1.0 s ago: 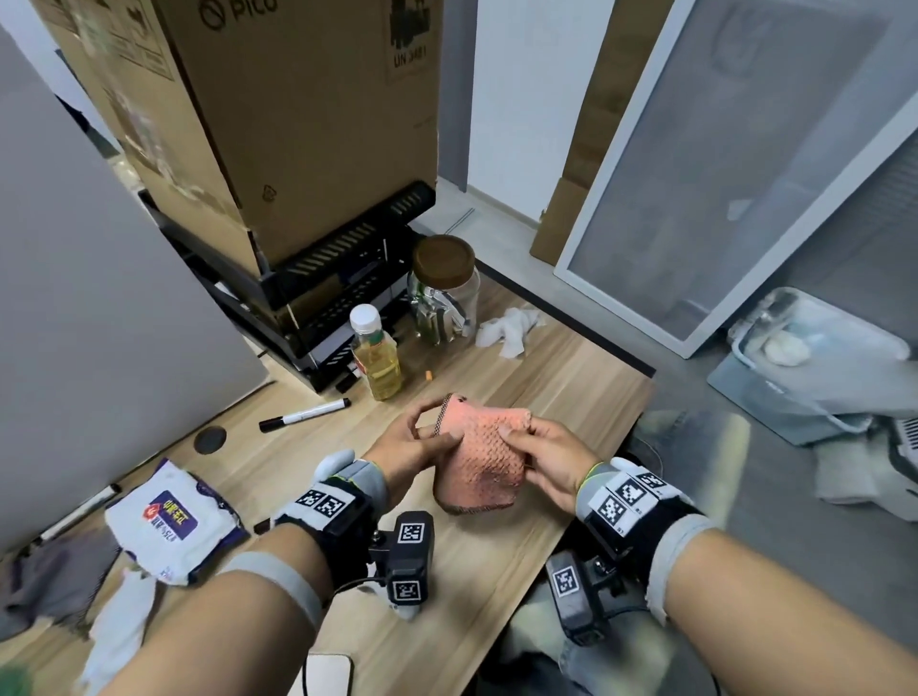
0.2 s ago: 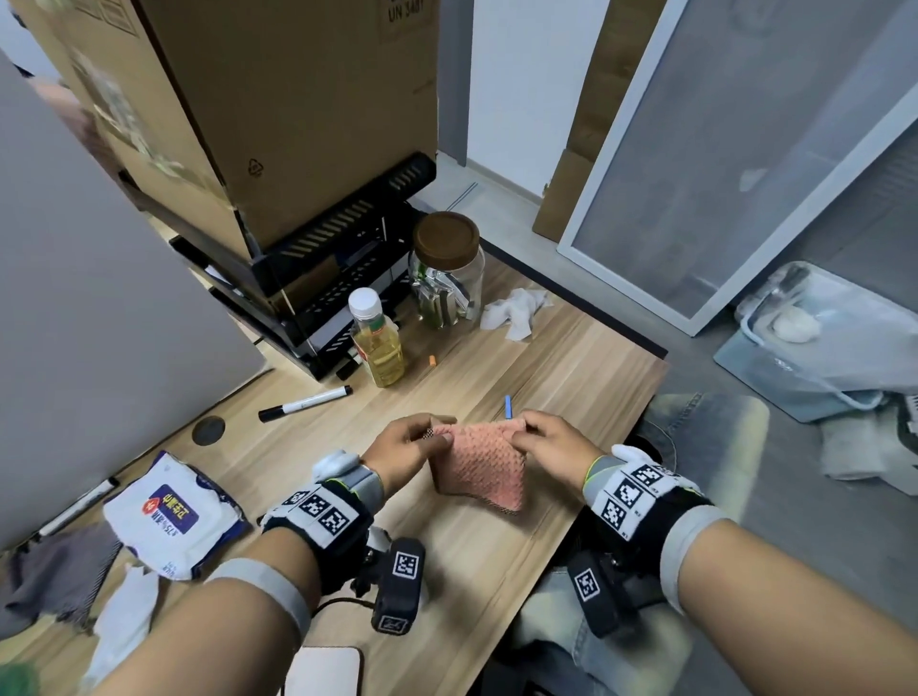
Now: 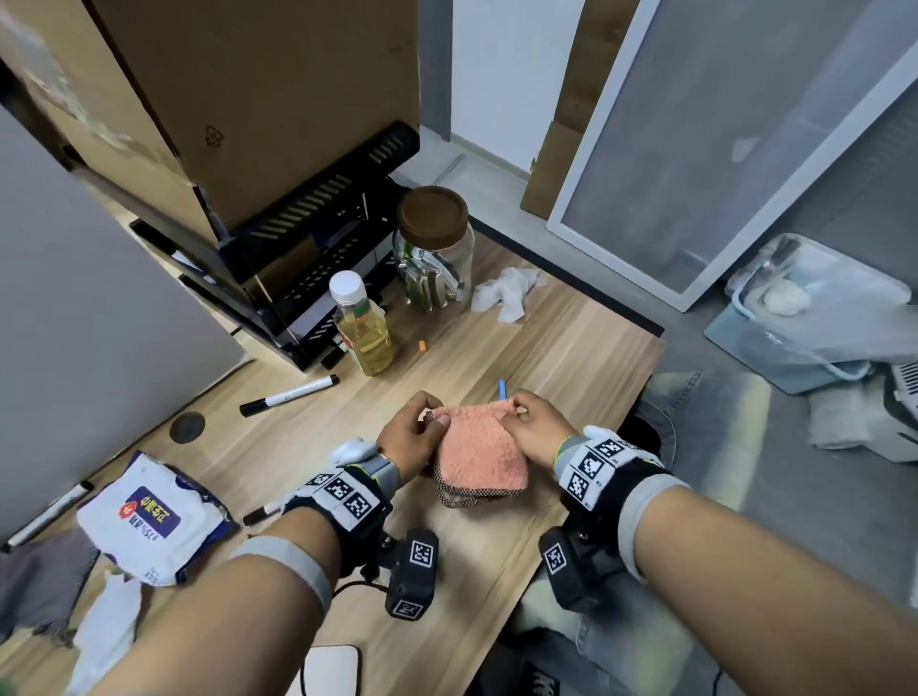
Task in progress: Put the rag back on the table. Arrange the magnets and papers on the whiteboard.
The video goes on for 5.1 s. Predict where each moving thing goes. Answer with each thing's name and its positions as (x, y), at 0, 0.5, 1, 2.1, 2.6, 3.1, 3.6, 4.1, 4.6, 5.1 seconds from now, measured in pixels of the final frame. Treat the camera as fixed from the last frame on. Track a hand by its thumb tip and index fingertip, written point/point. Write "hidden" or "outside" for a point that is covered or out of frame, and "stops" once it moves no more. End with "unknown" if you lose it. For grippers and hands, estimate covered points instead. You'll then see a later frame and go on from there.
pink rag: (479, 453) (494, 469) (494, 469) hidden hidden hidden hidden hidden hidden hidden
left hand: (448, 416)/(444, 415) (487, 446)/(490, 438) outside unknown
right hand: (498, 415)/(500, 415) (567, 465)/(564, 440) outside unknown

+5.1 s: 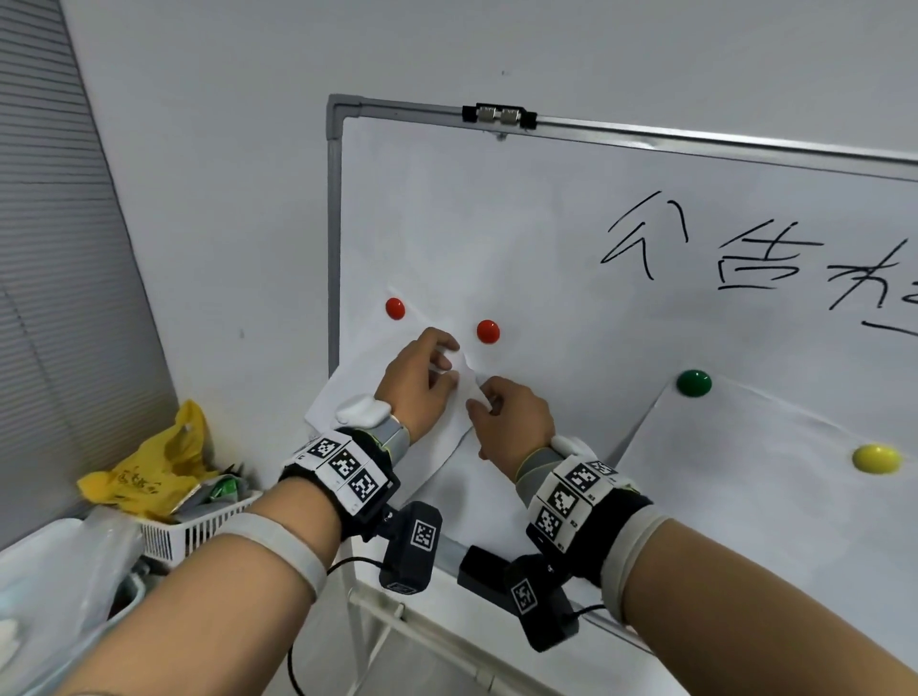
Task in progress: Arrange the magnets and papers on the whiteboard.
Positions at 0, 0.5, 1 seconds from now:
white paper sheet: (384, 399) (419, 398) (428, 412)
red round magnet: (488, 332) (488, 332) (494, 356)
left hand: (454, 372)/(458, 348) (493, 334)/(481, 321) (498, 355)/(491, 344)
right hand: (471, 399)/(471, 398) (509, 365)/(509, 374) (523, 349)/(527, 356)

